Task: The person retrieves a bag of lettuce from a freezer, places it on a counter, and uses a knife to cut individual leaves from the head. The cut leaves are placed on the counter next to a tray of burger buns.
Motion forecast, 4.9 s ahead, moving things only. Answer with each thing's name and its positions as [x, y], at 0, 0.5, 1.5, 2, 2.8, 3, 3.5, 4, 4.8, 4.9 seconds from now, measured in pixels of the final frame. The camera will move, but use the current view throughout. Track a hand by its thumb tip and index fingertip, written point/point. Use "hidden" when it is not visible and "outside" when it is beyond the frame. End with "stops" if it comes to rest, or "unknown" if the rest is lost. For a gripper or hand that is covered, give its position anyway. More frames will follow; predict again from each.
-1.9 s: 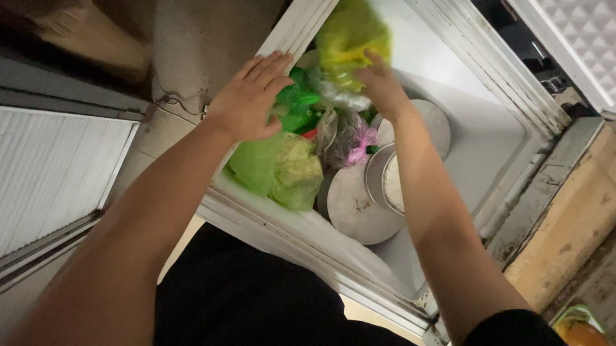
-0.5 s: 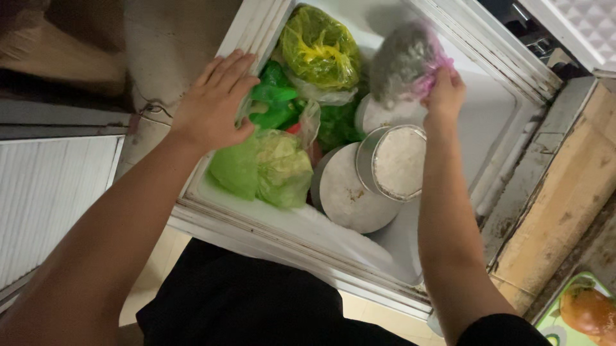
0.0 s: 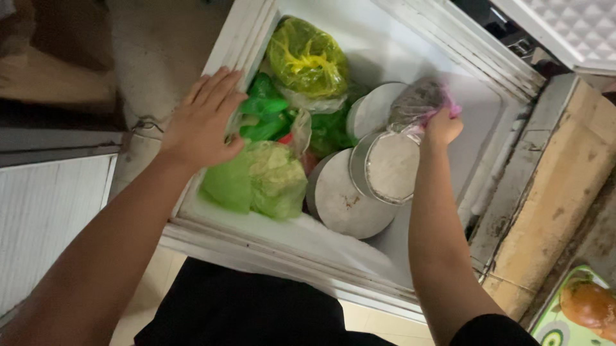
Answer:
pink knotted plastic bag: [422, 104] [399, 99] stops
light green plastic bag of vegetables: [256, 179] [256, 179] [256, 179] [256, 171] [292, 124] [285, 125] [289, 124] [481, 102] [455, 118] [452, 118]
right hand: [447, 104]/[440, 109] [380, 121]/[413, 111] [273, 163]/[295, 135] [265, 185]/[257, 164] [324, 137]/[320, 131] [299, 141]/[310, 121] [301, 136]/[306, 125] [498, 119]/[526, 98] [416, 135]/[457, 130] [379, 140]/[421, 129]

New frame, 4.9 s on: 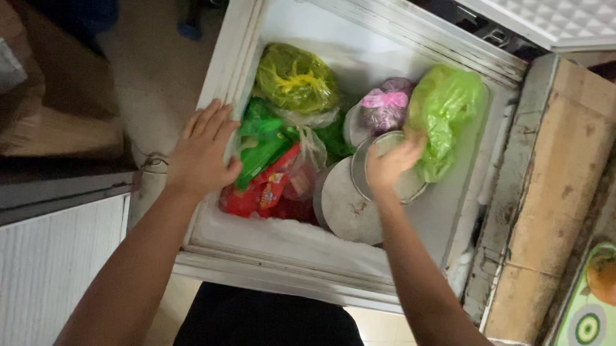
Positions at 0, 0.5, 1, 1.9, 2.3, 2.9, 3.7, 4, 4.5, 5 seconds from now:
yellow knotted plastic bag: [295, 80] [295, 80] [284, 77] [264, 146] [278, 110] [276, 87] stops
left hand: [232, 156]/[234, 122] [231, 154]/[231, 121] [229, 151]/[231, 122] [228, 149]/[231, 120] [228, 149]/[231, 118] [229, 146]/[234, 118] stops
right hand: [374, 145]/[412, 130] [300, 135]/[305, 116] [293, 103]/[303, 89] [263, 147]/[267, 151] [283, 103]/[279, 109] [311, 106]/[338, 99] [307, 114]/[315, 112] [322, 120]/[325, 115] [329, 108]/[334, 91] [333, 105]/[344, 97]

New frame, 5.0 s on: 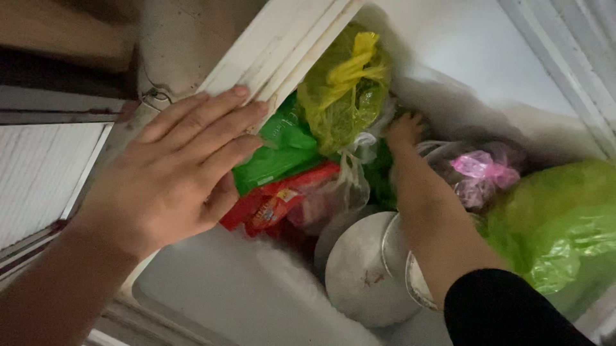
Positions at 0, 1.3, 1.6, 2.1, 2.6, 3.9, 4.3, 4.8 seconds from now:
lettuce head in clear bag: [399, 117] [404, 117] [396, 112] [420, 118] [427, 132] hidden hidden hidden
right hand: [393, 125]/[410, 121] [404, 119]/[409, 121] [397, 117]/[397, 118] [412, 127]/[403, 131] [457, 165]/[457, 171] unknown

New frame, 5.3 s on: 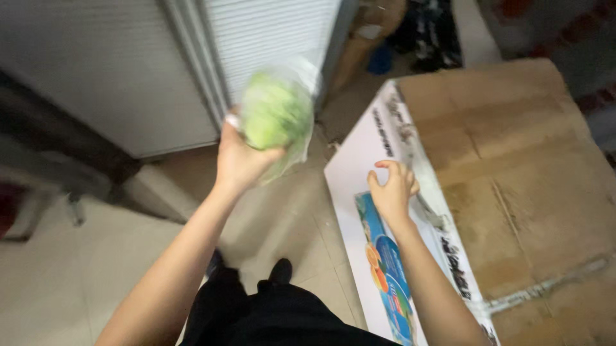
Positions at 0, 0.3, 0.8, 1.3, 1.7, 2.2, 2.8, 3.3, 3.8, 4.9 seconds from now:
lettuce head in clear bag: [276, 113] [170, 199] outside outside outside outside outside outside outside outside
left hand: [286, 143]/[251, 99] [164, 243]/[129, 186] outside outside outside outside outside outside outside outside
right hand: [371, 174]/[378, 167] [238, 199]/[240, 191] outside outside outside outside outside outside outside outside

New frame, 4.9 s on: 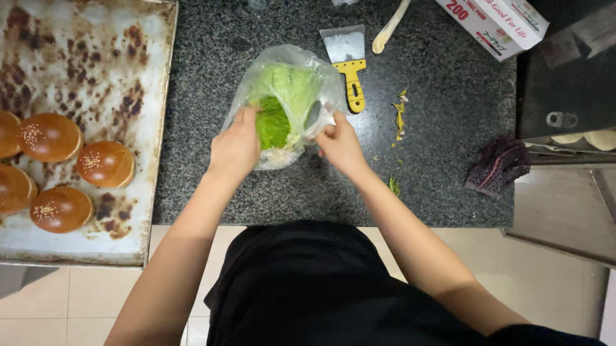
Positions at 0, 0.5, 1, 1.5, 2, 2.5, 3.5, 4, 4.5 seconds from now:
lettuce head in clear bag: [284, 104] [284, 104] [278, 108] [279, 108] [281, 103] [277, 102] [254, 92] [247, 97] [244, 95]
small lettuce leaf: [271, 122] [281, 118] [194, 136] [204, 148] stops
left hand: [252, 131]/[254, 106] [270, 133]/[261, 123] [179, 138]/[183, 131] [214, 168]/[205, 159] [264, 143]/[273, 136] [256, 124]/[242, 86] [252, 110]/[221, 73] [236, 107]/[241, 98] [254, 116]/[238, 91]
right hand: [317, 133]/[323, 108] [349, 126]/[355, 110] [322, 131]/[324, 117] [295, 147]/[298, 131] [312, 130]/[328, 87] [306, 120]/[308, 89] [294, 112]/[298, 100] [288, 145]/[292, 141] [267, 98]/[269, 107]

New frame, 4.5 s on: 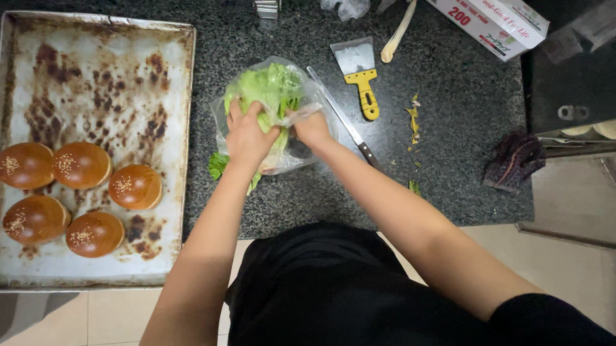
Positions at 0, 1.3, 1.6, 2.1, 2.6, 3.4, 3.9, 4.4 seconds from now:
lettuce head in clear bag: [269, 111] [297, 117] [346, 126] stops
large lettuce leaf: [292, 104] [349, 165] [343, 157] [308, 133] [310, 125] [338, 120] [344, 119] [318, 123]
long knife with wooden handle: [345, 119] hidden hidden [348, 125] [397, 137] [379, 122] [376, 117] [388, 147]
left hand: [278, 131]/[261, 109] [315, 143]/[304, 127] [346, 180]/[344, 169] [316, 156]/[308, 140] [319, 143]/[311, 132] [355, 130]/[347, 122] [360, 126]/[349, 119] [342, 131]/[332, 123]
right hand: [286, 112]/[288, 121] [368, 157]/[358, 151] [353, 150]/[344, 141] [361, 156]/[367, 144] [391, 162]/[400, 153] [387, 154]/[381, 162] [383, 151]/[378, 161] [392, 144]/[387, 154]

